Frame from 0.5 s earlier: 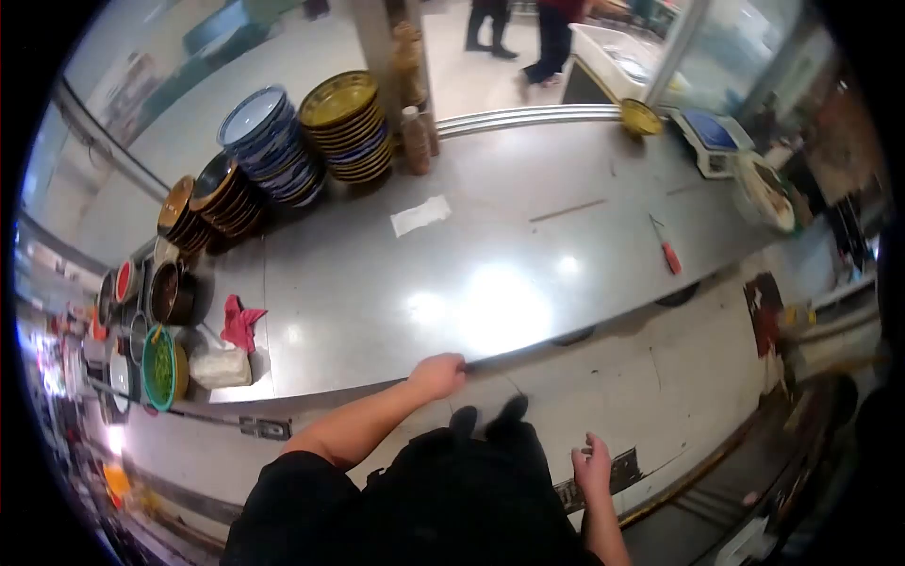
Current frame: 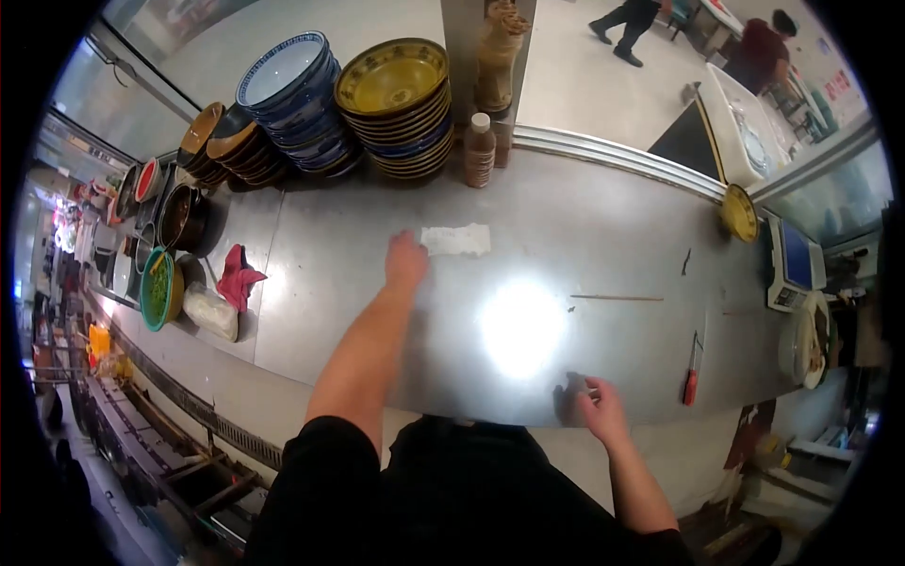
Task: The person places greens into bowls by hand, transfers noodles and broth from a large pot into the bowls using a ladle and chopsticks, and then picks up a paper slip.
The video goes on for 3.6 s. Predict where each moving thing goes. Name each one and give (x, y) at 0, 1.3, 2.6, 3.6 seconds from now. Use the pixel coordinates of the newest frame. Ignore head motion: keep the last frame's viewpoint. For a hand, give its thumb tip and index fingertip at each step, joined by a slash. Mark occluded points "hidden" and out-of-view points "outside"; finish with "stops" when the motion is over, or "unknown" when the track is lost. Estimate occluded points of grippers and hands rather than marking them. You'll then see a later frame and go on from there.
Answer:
white paper slip: (457, 239) (289, 472) (115, 361) (83, 302)
left hand: (419, 249)/(413, 243) (243, 491)/(243, 492) (193, 454)/(196, 455) (120, 382)/(122, 383)
right hand: (582, 398)/(589, 382) (271, 471)/(276, 466) (92, 357)/(94, 357) (69, 299)/(70, 298)

